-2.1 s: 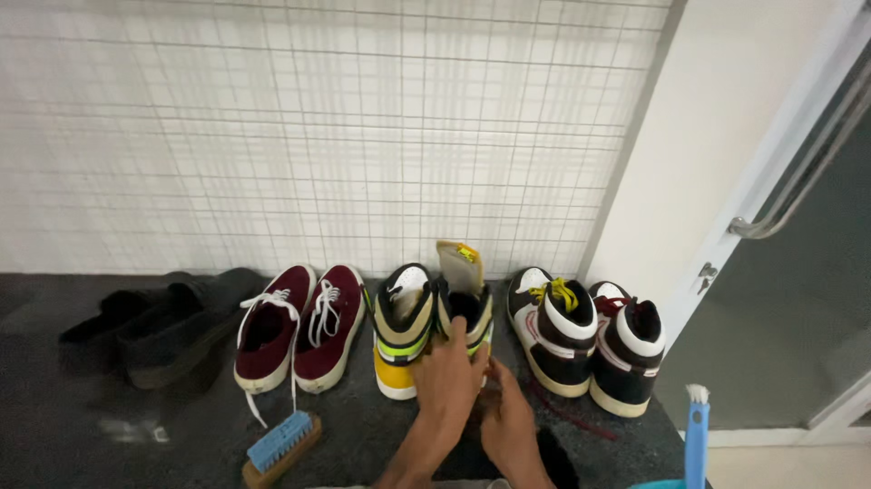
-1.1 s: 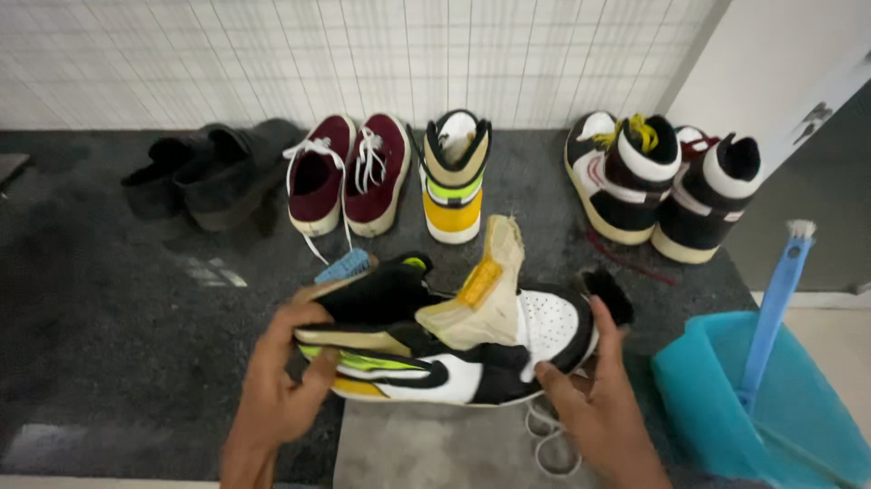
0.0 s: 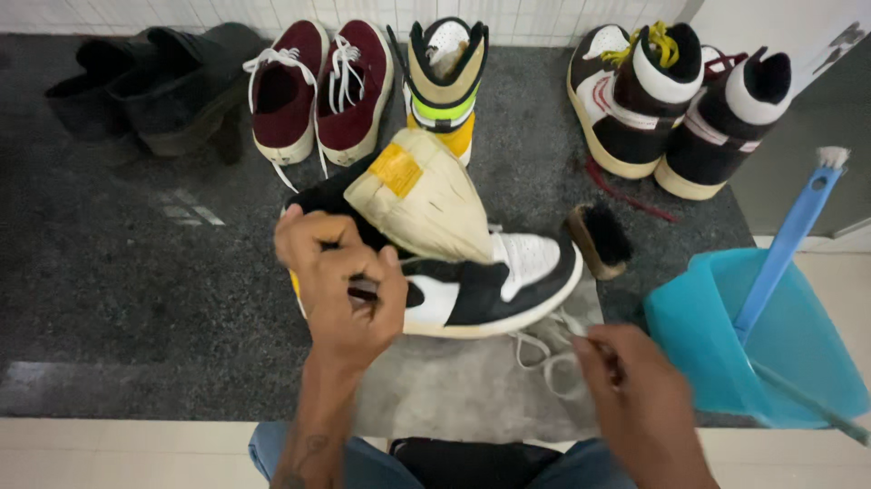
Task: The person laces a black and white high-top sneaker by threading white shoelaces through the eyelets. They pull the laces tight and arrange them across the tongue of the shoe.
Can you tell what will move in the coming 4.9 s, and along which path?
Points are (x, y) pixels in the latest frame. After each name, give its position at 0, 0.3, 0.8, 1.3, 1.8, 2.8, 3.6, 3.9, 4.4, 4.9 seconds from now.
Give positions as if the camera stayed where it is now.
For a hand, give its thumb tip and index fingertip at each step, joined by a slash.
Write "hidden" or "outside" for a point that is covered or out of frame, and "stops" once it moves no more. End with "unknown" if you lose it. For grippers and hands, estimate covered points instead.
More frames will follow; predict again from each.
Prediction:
black and white high-top sneaker: (435, 265) (430, 270) (423, 268) (441, 273) (435, 273) (444, 282) (444, 267) stops
white shoelace: (550, 353) (549, 361) (517, 355) (503, 394) (496, 406) (496, 406) (533, 387) (538, 378) (542, 303) (523, 321)
left hand: (387, 252)/(372, 272) (363, 233)/(333, 250) (435, 306)/(357, 267) (443, 314)/(380, 260) (416, 317)/(411, 253) (428, 313)/(442, 261) (481, 357)/(508, 340) (517, 329)/(554, 307) (489, 322)/(494, 287) (469, 328)/(484, 309)
right hand: (581, 354)/(585, 343) (591, 323)/(585, 320) (500, 322)/(514, 284) (477, 306)/(499, 263) (470, 296)/(501, 251) (504, 279)/(496, 260) (585, 324)/(563, 306) (521, 424)/(504, 334) (593, 296)/(576, 292) (565, 318)/(565, 284)

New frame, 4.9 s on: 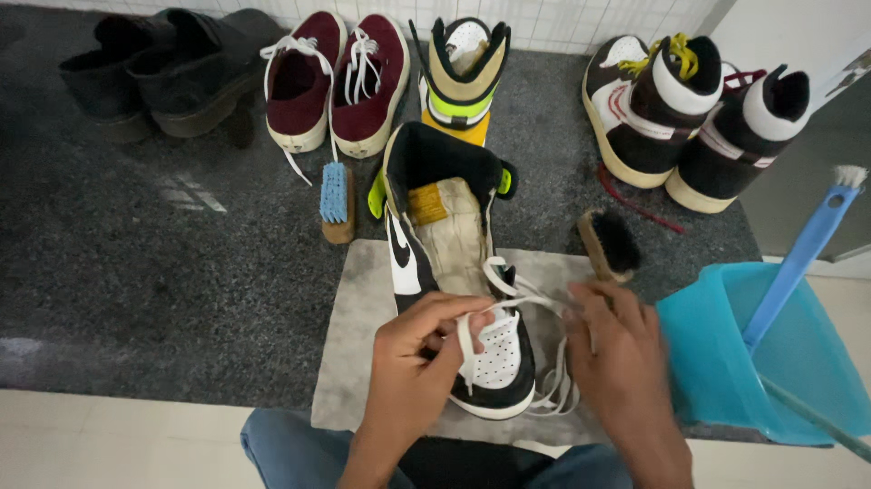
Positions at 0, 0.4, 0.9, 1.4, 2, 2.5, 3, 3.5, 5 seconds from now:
white shoelace: (531, 319) (537, 320) (544, 319) (546, 317) (557, 311) (561, 303) (555, 310) (547, 312) (543, 295)
left hand: (479, 321)/(494, 304) (495, 327)/(515, 313) (491, 317)/(502, 297) (528, 327)/(546, 305) (503, 329)/(509, 292) (516, 334)/(518, 297) (500, 316)/(502, 296) (508, 322)/(503, 297) (491, 313)/(492, 307)
right hand: (571, 320)/(573, 287) (559, 346)/(556, 373) (560, 297)/(546, 277) (538, 327)/(527, 297) (562, 356)/(532, 300) (536, 338)/(522, 315) (547, 311)/(535, 294) (542, 304)/(532, 294) (530, 314)/(521, 298)

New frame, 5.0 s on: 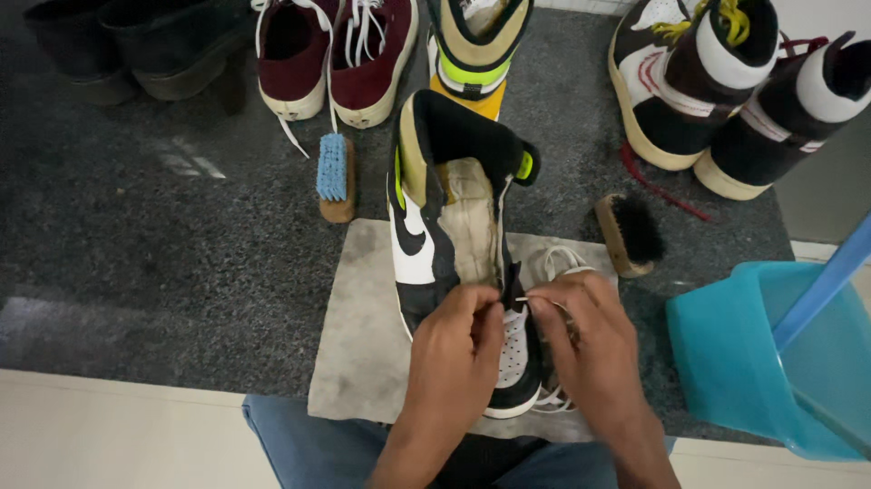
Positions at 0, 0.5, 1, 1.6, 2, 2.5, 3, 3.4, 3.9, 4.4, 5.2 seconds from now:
white shoelace: (555, 292) (562, 290) (559, 291) (564, 290) (564, 282) (559, 294) (564, 292) (566, 295) (569, 287) stops
left hand: (497, 309)/(499, 301) (528, 307)/(501, 310) (521, 307)/(505, 306) (511, 313)/(511, 309) (512, 315)/(506, 310) (512, 321)/(510, 301) (507, 313)/(508, 295) (507, 307)/(509, 303) (506, 312)/(510, 307) (517, 304)/(514, 308) (510, 309)/(502, 319)
right hand: (540, 311)/(531, 293) (549, 302)/(535, 287) (541, 304)/(530, 290) (541, 314)/(536, 292) (537, 321)/(531, 294) (539, 310)/(532, 298) (536, 308)/(530, 291) (520, 326)/(534, 285) (538, 318)/(546, 286) (535, 315)/(539, 289) (534, 300)/(532, 297)

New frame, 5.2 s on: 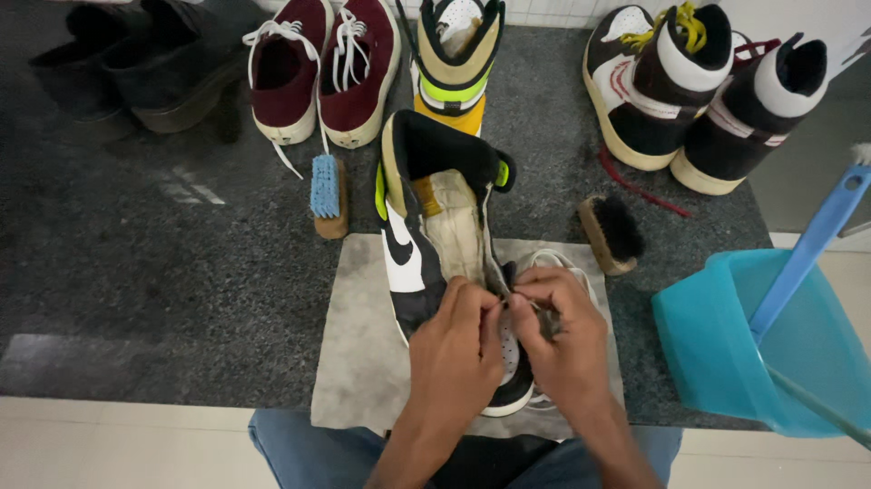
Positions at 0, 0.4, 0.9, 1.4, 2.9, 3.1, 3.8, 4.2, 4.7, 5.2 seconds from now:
white shoelace: (547, 278) (546, 284) (551, 289) (549, 290) (550, 288) (547, 296) (539, 282) (527, 299) (524, 291) (546, 294)
left hand: (496, 308)/(489, 318) (502, 306)/(497, 300) (500, 305)/(498, 306) (495, 313)/(492, 312) (499, 304)/(499, 299) (497, 304)/(499, 302) (468, 308)/(470, 306) (464, 322)/(470, 308) (471, 335)/(417, 283) (405, 339)/(402, 322)
right hand: (518, 298)/(516, 295) (531, 301)/(525, 296) (529, 303)/(517, 284) (525, 311)/(525, 290) (530, 304)/(514, 290) (521, 321)/(532, 302) (524, 307)/(527, 296) (506, 313)/(493, 283) (480, 307)/(477, 296) (447, 320)/(443, 305)

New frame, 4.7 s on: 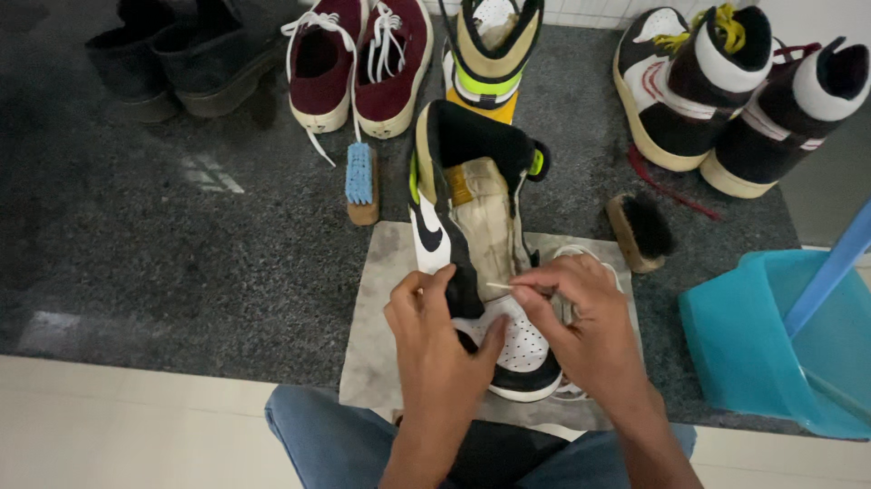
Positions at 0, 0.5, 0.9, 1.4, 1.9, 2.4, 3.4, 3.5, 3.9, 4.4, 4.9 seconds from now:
white shoelace: (561, 278) (584, 281) (588, 296) (586, 295) (586, 294) (588, 296) (587, 296) (589, 296) (586, 296) (587, 294) (572, 295)
left hand: (503, 321)/(452, 268) (440, 322)/(436, 306) (441, 325)/(442, 313) (430, 323)/(440, 309) (433, 324)/(438, 321) (427, 325)/(431, 309) (431, 316)/(441, 322) (436, 316)/(442, 317) (440, 325)/(444, 309) (446, 320)/(447, 309) (474, 320)/(454, 304)
right hand: (516, 292)/(513, 282) (482, 304)/(479, 290) (469, 314)/(472, 317) (470, 312)/(470, 316) (472, 315)/(474, 314) (472, 313)/(476, 315) (475, 313)/(474, 311) (476, 314)/(476, 313) (474, 311)/(476, 316) (473, 311)/(475, 312) (523, 296)/(545, 246)

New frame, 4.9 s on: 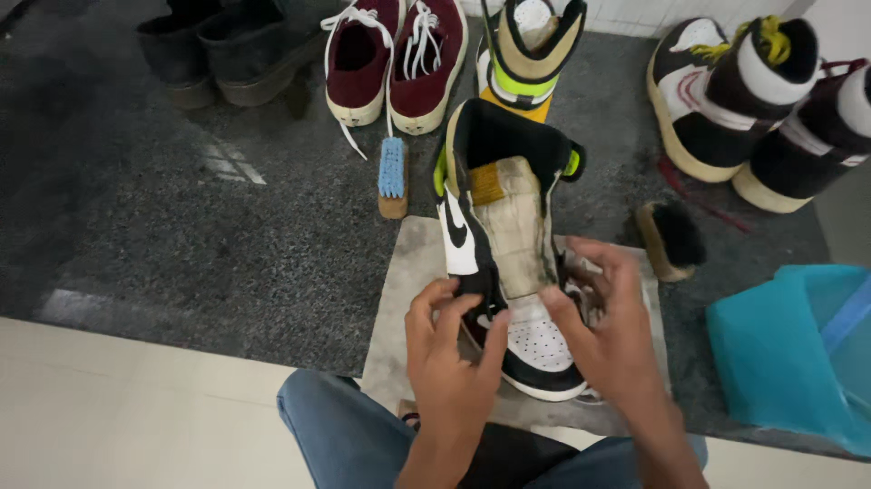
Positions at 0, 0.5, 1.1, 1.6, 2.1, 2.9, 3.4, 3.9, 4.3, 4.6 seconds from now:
white shoelace: (585, 299) (585, 299) (597, 299) (622, 302) (614, 284) (608, 297) (617, 300) (619, 298) (622, 299) (626, 301)
left hand: (503, 316)/(482, 299) (452, 295)/(456, 293) (447, 293)/(450, 299) (448, 294)/(449, 298) (450, 295)/(453, 299) (424, 291)/(432, 305) (433, 305)/(448, 293) (436, 297)/(444, 301) (427, 302)/(432, 301) (455, 314)/(459, 304)
right hand: (555, 294)/(578, 246) (539, 330)/(556, 261) (571, 356)/(568, 339) (659, 298)/(653, 280) (549, 320)/(526, 293) (473, 306)/(479, 312) (479, 307)/(482, 310) (491, 307)/(465, 296) (487, 320)/(474, 296) (474, 312)/(469, 297)

